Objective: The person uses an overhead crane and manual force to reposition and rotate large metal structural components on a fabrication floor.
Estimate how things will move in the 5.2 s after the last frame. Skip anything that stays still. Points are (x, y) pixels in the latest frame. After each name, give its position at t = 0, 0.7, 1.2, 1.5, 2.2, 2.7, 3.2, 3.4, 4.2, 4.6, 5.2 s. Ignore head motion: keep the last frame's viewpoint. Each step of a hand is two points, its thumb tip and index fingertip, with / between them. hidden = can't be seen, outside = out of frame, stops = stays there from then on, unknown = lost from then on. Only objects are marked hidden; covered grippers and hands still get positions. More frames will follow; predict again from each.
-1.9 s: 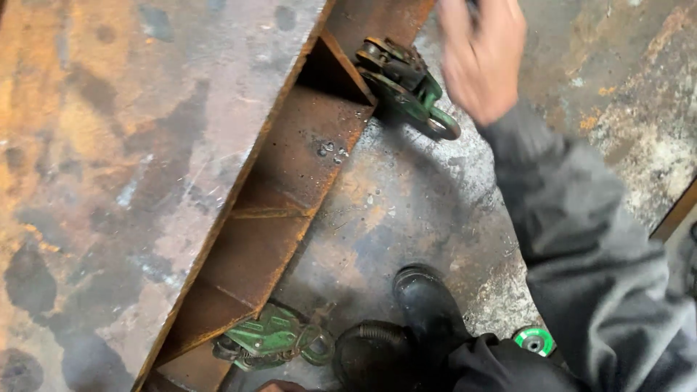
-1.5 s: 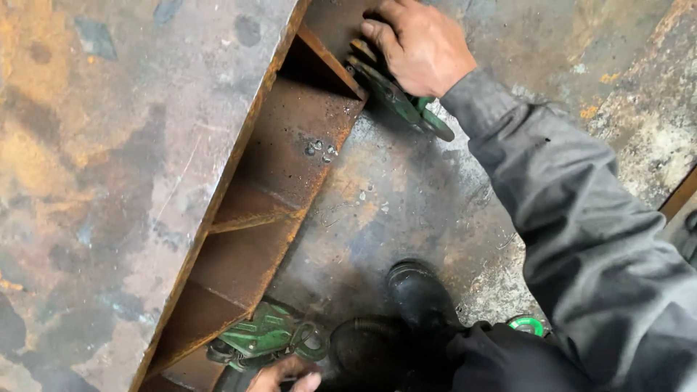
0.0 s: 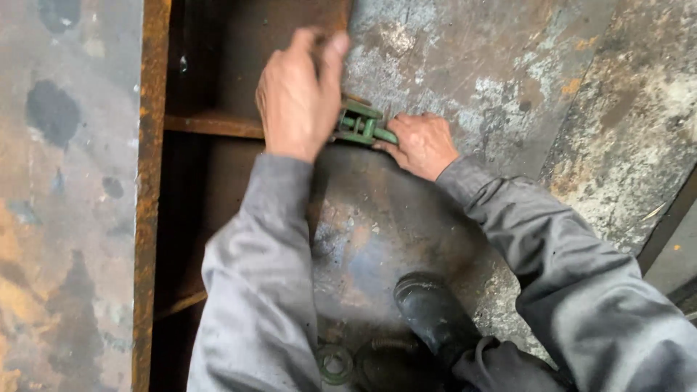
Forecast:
green plate lifting clamp: (357, 124) (323, 133) (366, 139) (361, 138) (336, 129) (357, 117) (338, 128) (334, 129) (327, 109) stops
left hand: (343, 41)/(319, 37) (440, 83)/(416, 43) (354, 94)/(342, 88) (353, 98)/(343, 86) (467, 138)/(454, 135) (478, 144)/(446, 150) (472, 181)/(455, 175) (477, 196)/(463, 187) outside outside outside
right hand: (378, 147)/(394, 133) (391, 164)/(394, 151) (385, 156)/(396, 147) (383, 157)/(391, 147) (380, 154)/(385, 136) (428, 147)/(411, 116) (312, 163)/(300, 98) (314, 150)/(303, 91) (368, 92)/(380, 44) (110, 248)/(126, 176) outside

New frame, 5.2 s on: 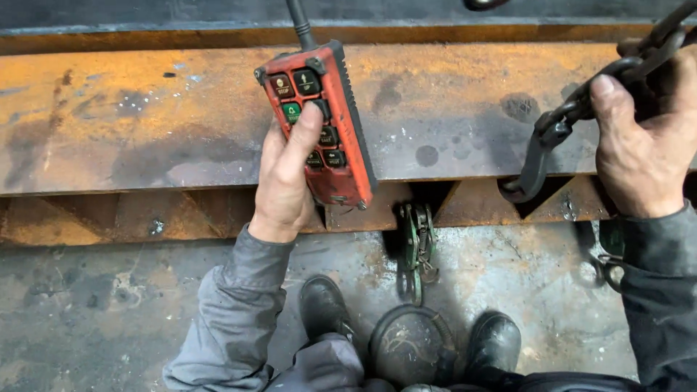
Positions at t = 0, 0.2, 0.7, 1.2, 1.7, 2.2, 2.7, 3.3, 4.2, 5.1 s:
red crane remote control: (320, 128) (323, 124) (331, 118) (345, 136) (377, 144) (431, 94) (519, 80) (487, 142) (452, 139) outside
steel chain with dark hook: (594, 98) (599, 87) (593, 107) (644, 187) outside outside (662, 212) (637, 264) (613, 233) (623, 207)
left hand: (315, 116)/(325, 95) (310, 109)/(323, 97) (304, 101)/(323, 94) (317, 115)/(333, 107) (350, 125)/(361, 117) (408, 71)/(410, 75) (493, 42)/(489, 41) (482, 113)/(468, 98) (458, 114)/(432, 99) outside
right hand: (602, 95)/(624, 70) (586, 90)/(611, 75) (549, 124)/(574, 113) (588, 234)/(599, 225) outside (680, 226)/(691, 216) (629, 272)/(633, 266) (617, 328)/(640, 314) (631, 322)/(658, 320) (606, 290)/(621, 286)

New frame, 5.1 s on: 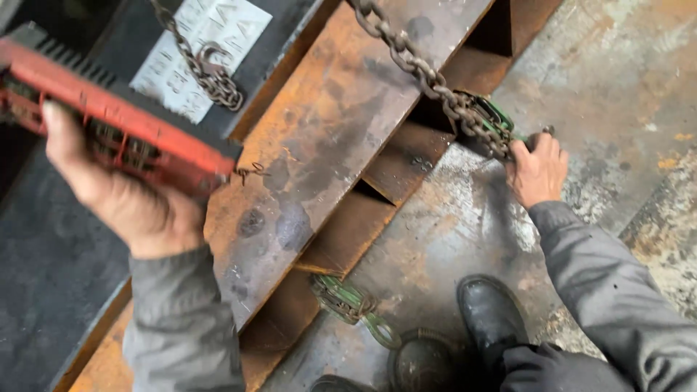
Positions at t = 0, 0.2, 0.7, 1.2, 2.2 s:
red crane remote control: (114, 118) (129, 63) (212, 19) (256, 140) (164, 124)
steel chain with dark hook: (446, 98) (433, 94) (423, 93) (419, 75) (407, 65)
left hand: (73, 133)/(103, 113) (66, 54)/(86, 17) outside (234, 114)/(234, 103) (177, 123)/(149, 103)

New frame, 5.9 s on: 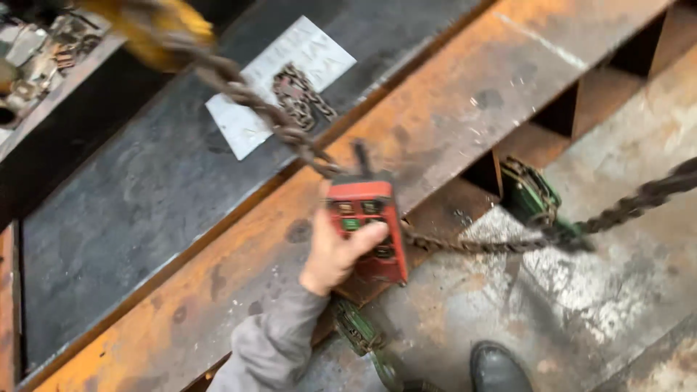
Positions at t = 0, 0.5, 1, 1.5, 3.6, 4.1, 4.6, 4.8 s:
red crane remote control: (368, 229) (431, 297) (486, 353) (473, 372) (119, 361) stops
steel chain with dark hook: hidden (487, 183) (487, 206) (471, 265) hidden (295, 199) stops
steel chain with red-marked hook: (298, 96) (298, 96) (298, 96) (298, 96) (293, 95) (256, 111) (371, 243) (412, 289)
left hand: (380, 230)/(368, 196) (456, 300)/(447, 256) (513, 363)/(511, 301) (501, 383)/(495, 315) unknown

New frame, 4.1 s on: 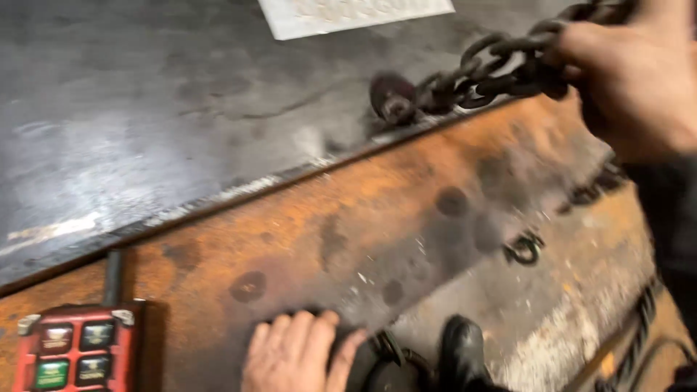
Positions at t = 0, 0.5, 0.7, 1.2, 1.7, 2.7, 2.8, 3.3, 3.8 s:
steel chain with red-marked hook: (506, 65) (492, 254) (489, 295) (462, 309) (469, 332) (472, 332) (470, 334) (461, 298) (463, 254)
dark angle grinder: (397, 372) (397, 372) (397, 372) (397, 372) outside outside stops
left hand: (360, 338)/(332, 321) (349, 332)/(327, 327) outside (380, 379)/(369, 358) outside (389, 368)/(384, 343) (389, 366)/(386, 344) (399, 373)/(396, 363) (398, 376)/(395, 359)

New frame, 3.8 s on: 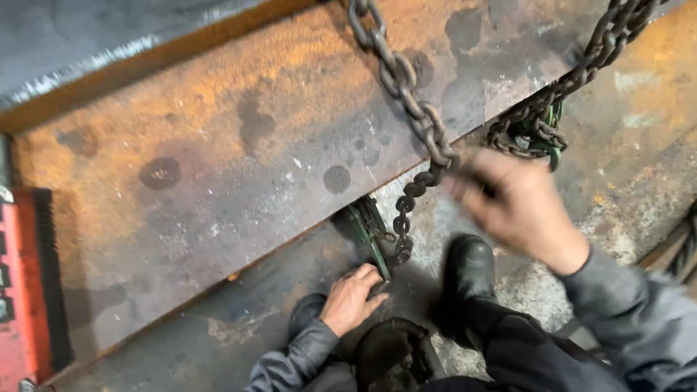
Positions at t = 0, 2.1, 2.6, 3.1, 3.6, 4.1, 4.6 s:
red crane remote control: (27, 289) (27, 289) (27, 289) (177, 212) (346, 133) (321, 151) (302, 153)
steel chain with red-marked hook: (430, 158) (417, 206) (452, 196) (524, 152) (464, 168) (497, 169) (492, 111)
left hand: (384, 295)/(381, 280) (239, 299)/(237, 280) unknown
right hand: (442, 191)/(447, 178) (331, 328)/(328, 294) (508, 216)/(516, 174) outside (693, 54)/(674, 80) outside outside

